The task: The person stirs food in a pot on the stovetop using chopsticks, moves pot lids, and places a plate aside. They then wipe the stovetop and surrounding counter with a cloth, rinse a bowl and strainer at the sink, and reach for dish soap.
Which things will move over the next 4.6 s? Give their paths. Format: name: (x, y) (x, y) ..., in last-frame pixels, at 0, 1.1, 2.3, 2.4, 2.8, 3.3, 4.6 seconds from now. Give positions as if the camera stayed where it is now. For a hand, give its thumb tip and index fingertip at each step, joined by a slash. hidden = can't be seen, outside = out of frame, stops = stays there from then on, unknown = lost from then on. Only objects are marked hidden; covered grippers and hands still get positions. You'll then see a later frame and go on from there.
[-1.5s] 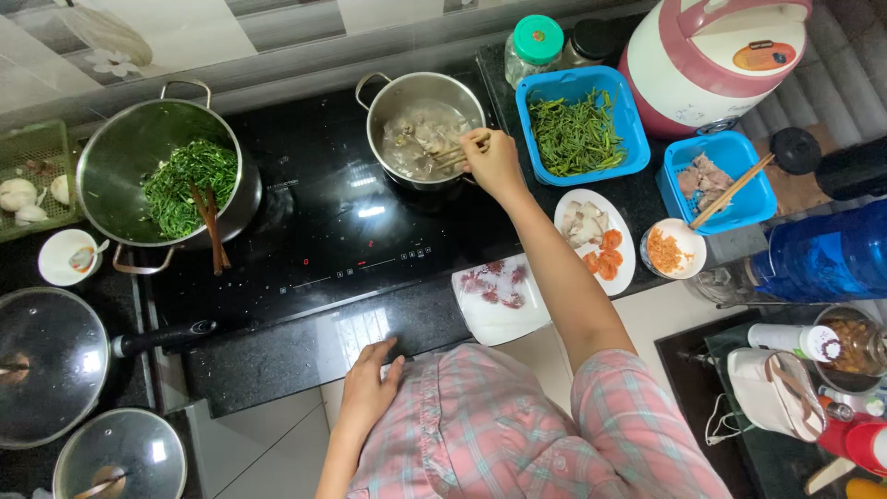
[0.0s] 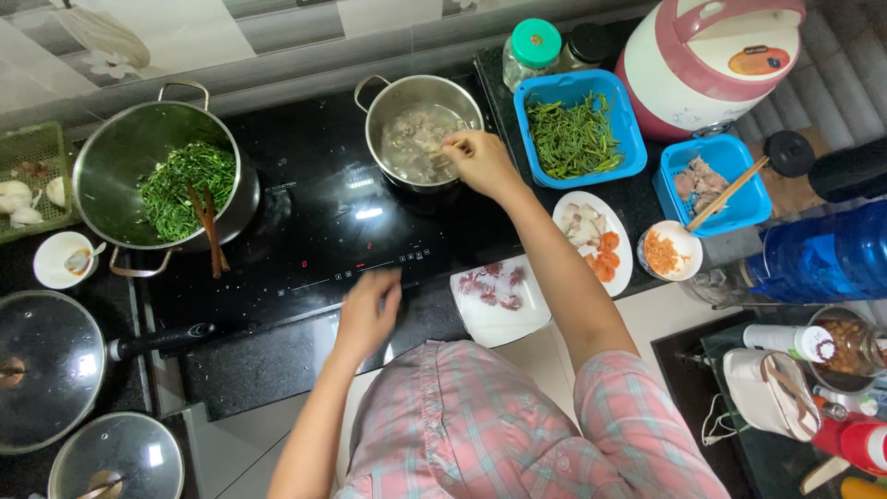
light bamboo chopsticks: (449, 150) (432, 164) (457, 169) (457, 173) (476, 193) (475, 198) (512, 184)
small glass pot lid with metal rim: (116, 463) (116, 463) (116, 463) (116, 463) (116, 463) outside (378, 214)
left hand: (395, 288)/(397, 273) (392, 164)/(389, 161) (308, 324)/(303, 312) (260, 372)/(253, 361) outside (121, 487)/(129, 496) (368, 198)/(360, 201)
right hand: (448, 147)/(446, 144) (467, 154)/(462, 160) (464, 166)/(461, 166) (467, 168)/(463, 169) (480, 172)/(482, 173) (493, 180)/(491, 184) (540, 192)/(523, 187)

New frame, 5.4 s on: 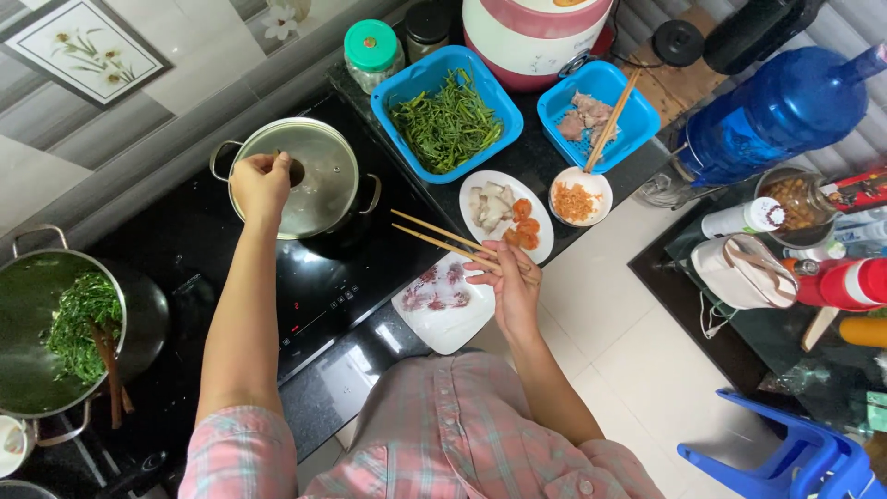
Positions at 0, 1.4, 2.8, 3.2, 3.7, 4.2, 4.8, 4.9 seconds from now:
light bamboo chopsticks: (455, 243) (419, 180) (432, 166) stops
small glass pot lid with metal rim: (295, 176) (276, 181) stops
long dark wooden chopsticks: (111, 371) (111, 371) (111, 371) (111, 371) (45, 345) (46, 362) (8, 324) (44, 301)
left hand: (285, 154)/(277, 159) (341, 388)/(335, 376) outside outside outside outside (63, 430)/(59, 438) (67, 430)/(63, 438)
right hand: (505, 245)/(484, 243) (418, 213)/(408, 192) (366, 392)/(359, 392) (198, 384)/(174, 344) (52, 327)/(76, 328) (59, 335)/(66, 332) (24, 304)/(37, 302) (58, 277)/(67, 275)

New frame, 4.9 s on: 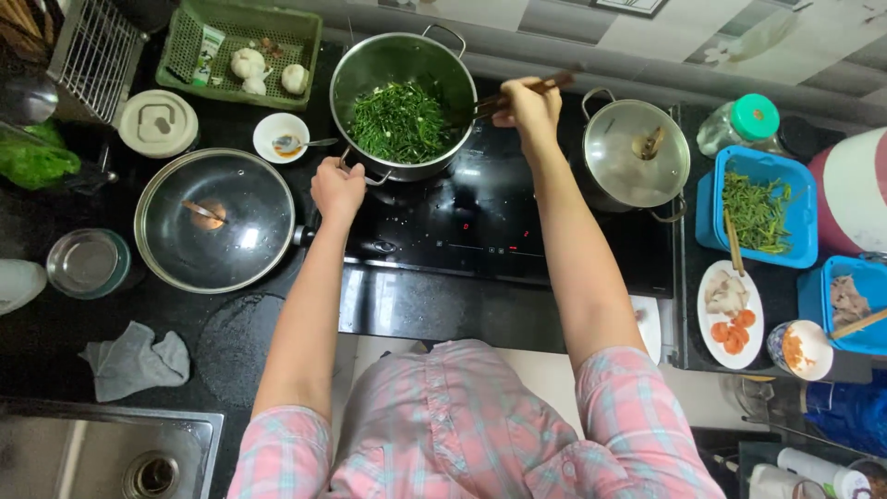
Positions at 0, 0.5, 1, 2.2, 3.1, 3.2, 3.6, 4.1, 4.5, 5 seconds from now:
long dark wooden chopsticks: (510, 96) (485, 126) (449, 125) (480, 129) (455, 108) (456, 116) (463, 139) (437, 130) (438, 145) (443, 137)
right hand: (507, 84)/(505, 86) (506, 117)/(496, 118) (436, 117)/(431, 117) (480, 118)/(473, 121) (448, 100)/(448, 100) (452, 105)/(447, 107) (453, 136)/(450, 134) (424, 127)/(423, 123) (423, 142)/(423, 139) (429, 135)/(428, 133)

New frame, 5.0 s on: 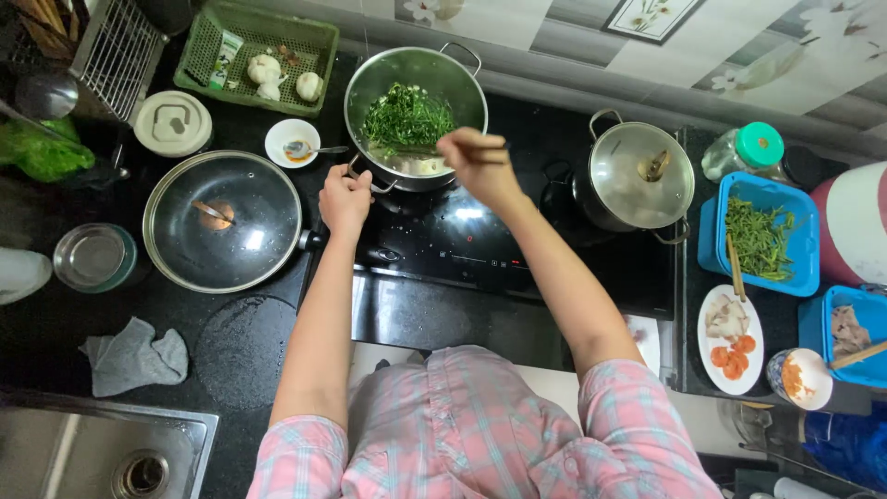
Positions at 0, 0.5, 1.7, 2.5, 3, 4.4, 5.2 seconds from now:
long dark wooden chopsticks: (455, 150) (471, 129) (480, 141) (483, 175) (468, 210) stops
left hand: (369, 175)/(351, 171) (367, 176)/(352, 173) (366, 173)/(346, 162) (377, 184)/(353, 170) (228, 478)/(216, 470) (314, 320)/(313, 309) (330, 347)/(328, 337)
right hand: (440, 147)/(439, 145) (447, 127)/(448, 126) (476, 127)/(473, 133) (479, 171)/(478, 163) (466, 227)/(472, 189) (496, 271)/(493, 265) (492, 275)/(488, 267)

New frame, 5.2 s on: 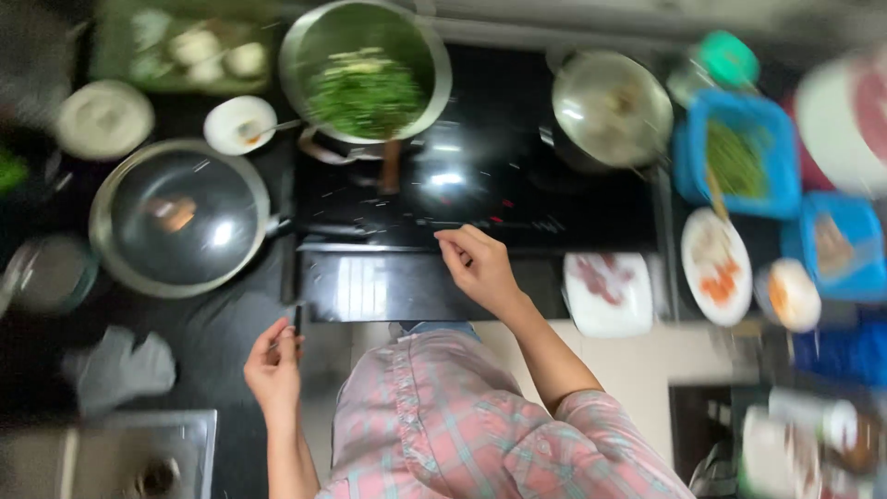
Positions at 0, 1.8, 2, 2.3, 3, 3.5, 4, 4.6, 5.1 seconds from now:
large glass lid with steel knob: hidden hidden hidden outside (114, 330) (254, 186) (386, 79) (428, 54) (458, 40)
left hand: (288, 332)/(286, 322) outside outside (123, 492)/(62, 498) (105, 373)/(89, 339) (178, 223)/(184, 182) (238, 214)/(243, 186) (241, 405)/(241, 387) (259, 422)/(257, 405)

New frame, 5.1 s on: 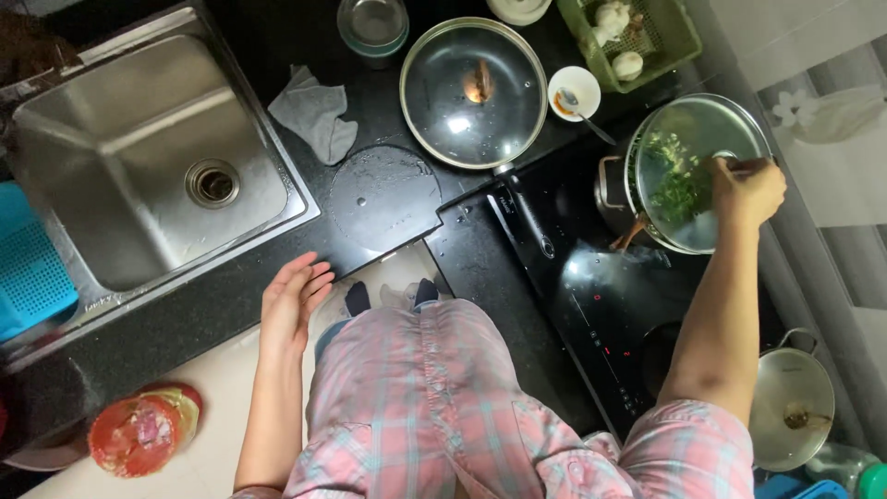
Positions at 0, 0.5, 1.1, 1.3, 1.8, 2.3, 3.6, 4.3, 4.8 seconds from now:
large glass lid with steel knob: (700, 172) (687, 158) (687, 158) (687, 158) (687, 158) (687, 158) (687, 158) (687, 158) hidden
grey wiping cloth: (313, 114) (313, 114) (302, 95) (390, 135) (315, 236) (445, 192) (567, 322) (556, 340) (536, 324)
left hand: (307, 270)/(314, 256) (295, 259)/(302, 248) (247, 268)/(258, 260) (256, 258)/(268, 250) (247, 230)/(253, 221) (286, 252)/(295, 244) (455, 290)/(459, 291) (502, 298)/(506, 284) (529, 313)/(531, 302)
right hand: (713, 161)/(735, 166) (608, 140)/(616, 130) (303, 143)/(298, 120) (391, 157)/(398, 153) (329, 270)/(319, 244) (418, 202)/(444, 181) (532, 319)/(550, 308) (537, 345)/(544, 332) (510, 321)/(512, 303)

